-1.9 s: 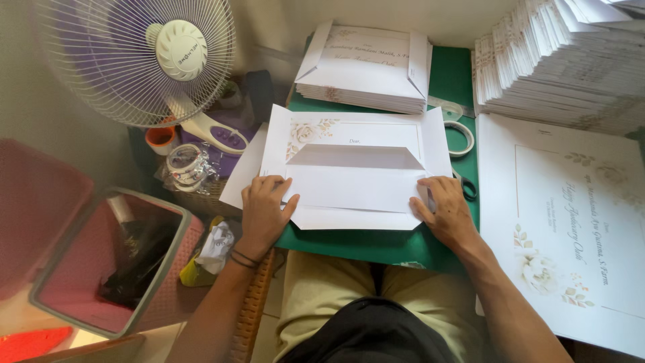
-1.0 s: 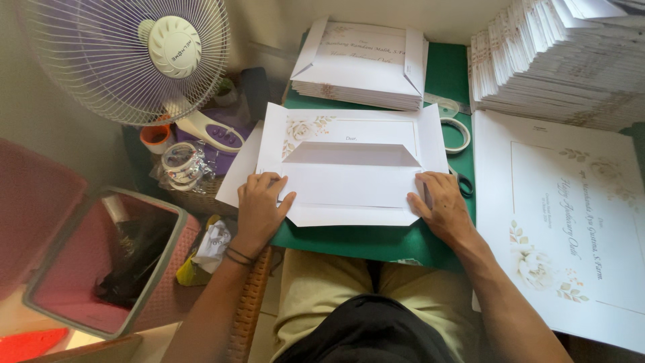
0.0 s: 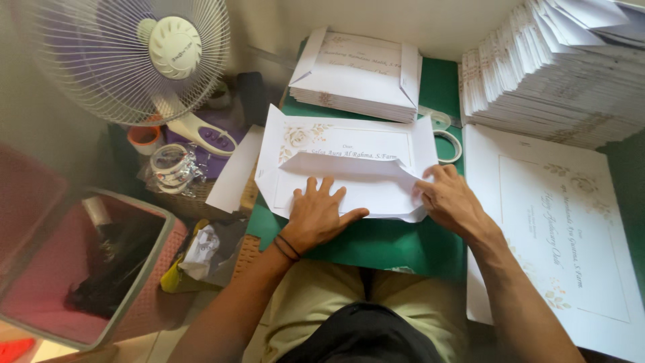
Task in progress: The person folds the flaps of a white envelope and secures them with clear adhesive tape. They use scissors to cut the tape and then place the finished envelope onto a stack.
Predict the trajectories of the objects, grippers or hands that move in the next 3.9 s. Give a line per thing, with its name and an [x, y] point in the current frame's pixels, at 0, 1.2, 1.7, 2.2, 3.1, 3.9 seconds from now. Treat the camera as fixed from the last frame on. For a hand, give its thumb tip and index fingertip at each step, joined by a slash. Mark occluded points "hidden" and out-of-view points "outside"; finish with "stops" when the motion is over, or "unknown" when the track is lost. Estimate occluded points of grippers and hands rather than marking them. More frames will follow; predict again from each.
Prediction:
left hand: [365, 213]/[341, 193] [309, 185]/[292, 162] [283, 192]/[280, 187] [321, 217]/[303, 175] [328, 178]/[294, 139] [333, 212]/[306, 175]
right hand: [422, 192]/[413, 191] [318, 200]/[330, 203] [308, 204]/[328, 204] [326, 202]/[329, 193] [396, 149]/[404, 138] [357, 202]/[370, 176]

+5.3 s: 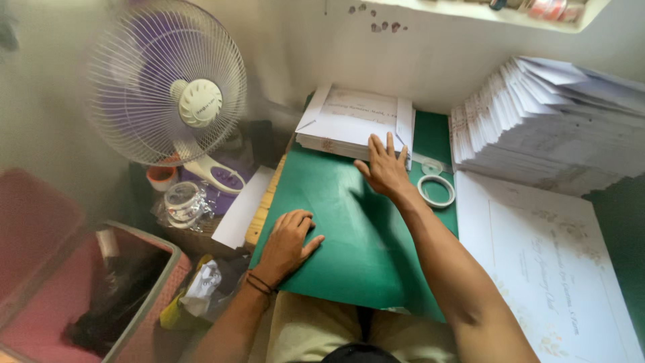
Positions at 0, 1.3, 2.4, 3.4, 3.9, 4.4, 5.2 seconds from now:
white floral envelope: [357, 117] [341, 229] [334, 227] [338, 256] stops
white tape roll: [435, 191] [435, 191] [433, 190] [396, 267] [419, 271] [425, 268] [429, 269]
left hand: [322, 239]/[312, 227] [297, 242]/[292, 241] [293, 236]/[287, 214] [323, 263]/[317, 270] [293, 237]/[284, 240] [291, 238]/[269, 229] [291, 239]/[271, 231]
right hand: [354, 167]/[369, 141] [395, 277]/[392, 272] [426, 203]/[427, 191] [412, 277]/[407, 274] [413, 250]/[406, 250] [418, 250]/[410, 249] [420, 251]/[409, 245]

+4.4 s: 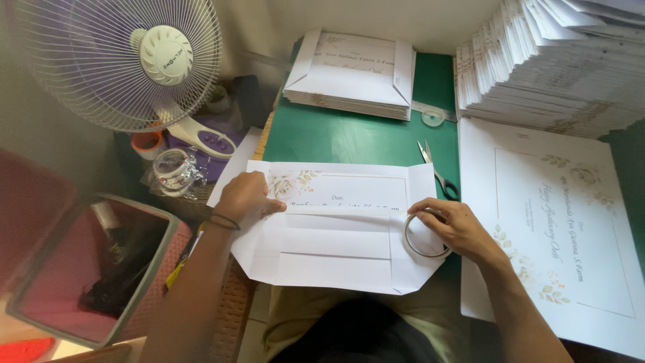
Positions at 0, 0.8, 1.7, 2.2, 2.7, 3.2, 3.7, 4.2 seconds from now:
white floral envelope: [338, 226] [338, 226] [338, 228] [333, 236] [325, 236] [326, 237] [328, 231] [323, 236]
white tape roll: [427, 234] [432, 234] [423, 234] [380, 205] [376, 193] [376, 180] [390, 185] [369, 242]
black-handled scissors: [437, 174] [437, 174] [437, 174] [437, 174] [437, 174] [418, 176] [420, 265] [406, 236]
left hand: [283, 212]/[258, 205] [284, 212]/[261, 205] [397, 235]/[392, 209] [370, 188]/[375, 200] [361, 187]/[371, 196] [363, 178]/[370, 197] [376, 181]/[377, 204] [375, 228]/[375, 222]
right hand: [418, 215]/[411, 214] [421, 216]/[410, 211] [418, 225]/[410, 201] [420, 220]/[426, 188] [462, 201]/[464, 187] [433, 196]/[432, 180] [430, 297]/[426, 266] [415, 260]/[417, 232]

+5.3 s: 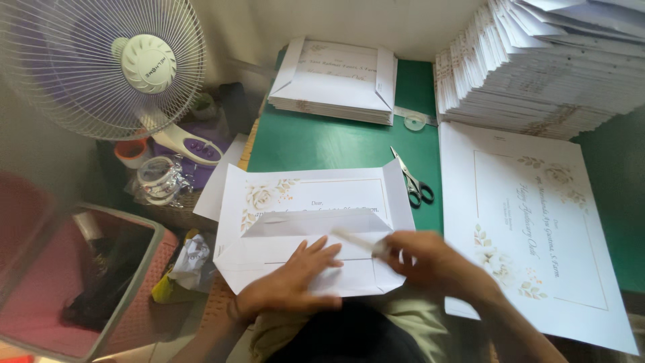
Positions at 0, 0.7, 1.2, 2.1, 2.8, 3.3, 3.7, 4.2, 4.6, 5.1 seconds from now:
white floral envelope: [315, 230] [328, 178] [328, 178] [329, 181] [323, 181] stops
white tape roll: [363, 243] [383, 214] [390, 259] [412, 260] [395, 266] [394, 222] stops
black-handled scissors: [410, 179] [410, 179] [410, 179] [410, 179] [410, 179] [419, 183] [428, 163] [419, 167] [429, 198] [411, 218]
left hand: [333, 297]/[336, 269] [335, 217]/[331, 228] [271, 236]/[264, 234] [276, 237]/[254, 222] [389, 249]/[386, 240] [383, 210]/[376, 230] [384, 212]/[373, 234] [383, 214]/[374, 238] [383, 213]/[374, 231] [385, 212]/[380, 221]
right hand: [385, 262]/[384, 255] [387, 217]/[387, 212] [382, 239]/[373, 238] [399, 243]/[389, 243] [410, 235]/[408, 229] [416, 191]/[422, 182] [440, 180]/[436, 165] [431, 187]/[424, 166] [452, 206]/[433, 191] [426, 227]/[416, 216]

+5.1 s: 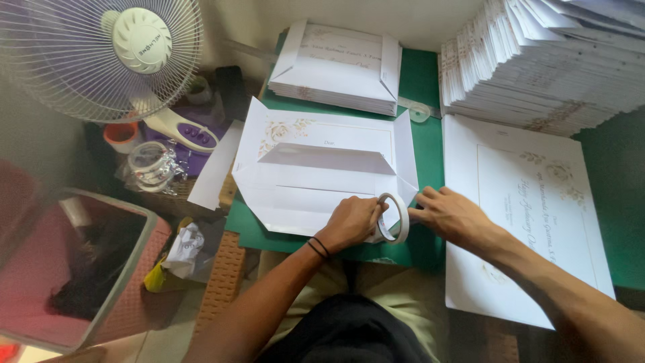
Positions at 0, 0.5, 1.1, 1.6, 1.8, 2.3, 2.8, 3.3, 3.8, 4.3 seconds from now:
white floral envelope: [324, 172] [324, 172] [324, 172] [324, 172] [324, 172] [324, 174] [328, 182] stops
white tape roll: [392, 218] [386, 249] [391, 277] [379, 241] [391, 213] [415, 184] [431, 128] [420, 143] stops
black-handled scissors: [413, 212] [440, 155] [417, 160] [423, 171] stops
left hand: [386, 204]/[380, 214] [378, 234]/[379, 234] [385, 259]/[375, 250] [370, 223]/[368, 226] [340, 209]/[328, 195] [294, 197]/[272, 165] [290, 204]/[274, 176] [292, 208]/[276, 180] stops
right hand: [426, 221]/[416, 210] [441, 173]/[447, 149] [417, 170]/[422, 163] [392, 252]/[384, 254] [393, 241]/[389, 239] [417, 210]/[414, 200] [433, 148]/[429, 141] [318, 175]/[311, 159] [284, 161]/[285, 161] [292, 162]/[297, 159]

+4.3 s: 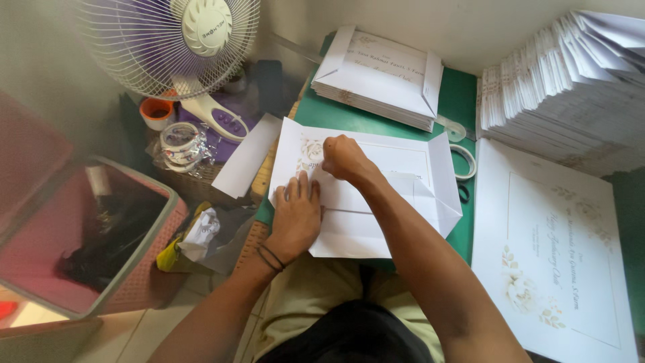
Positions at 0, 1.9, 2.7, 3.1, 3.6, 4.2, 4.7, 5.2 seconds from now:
white floral envelope: [363, 192] [360, 172] stops
left hand: [322, 206]/[314, 180] [318, 185]/[314, 159] stops
right hand: [326, 164]/[331, 161] [408, 202]/[411, 190] [302, 229]/[306, 226] [304, 229]/[309, 226] [301, 225]/[307, 222] [301, 226]/[307, 221] [305, 227]/[309, 224] [306, 229]/[309, 225]

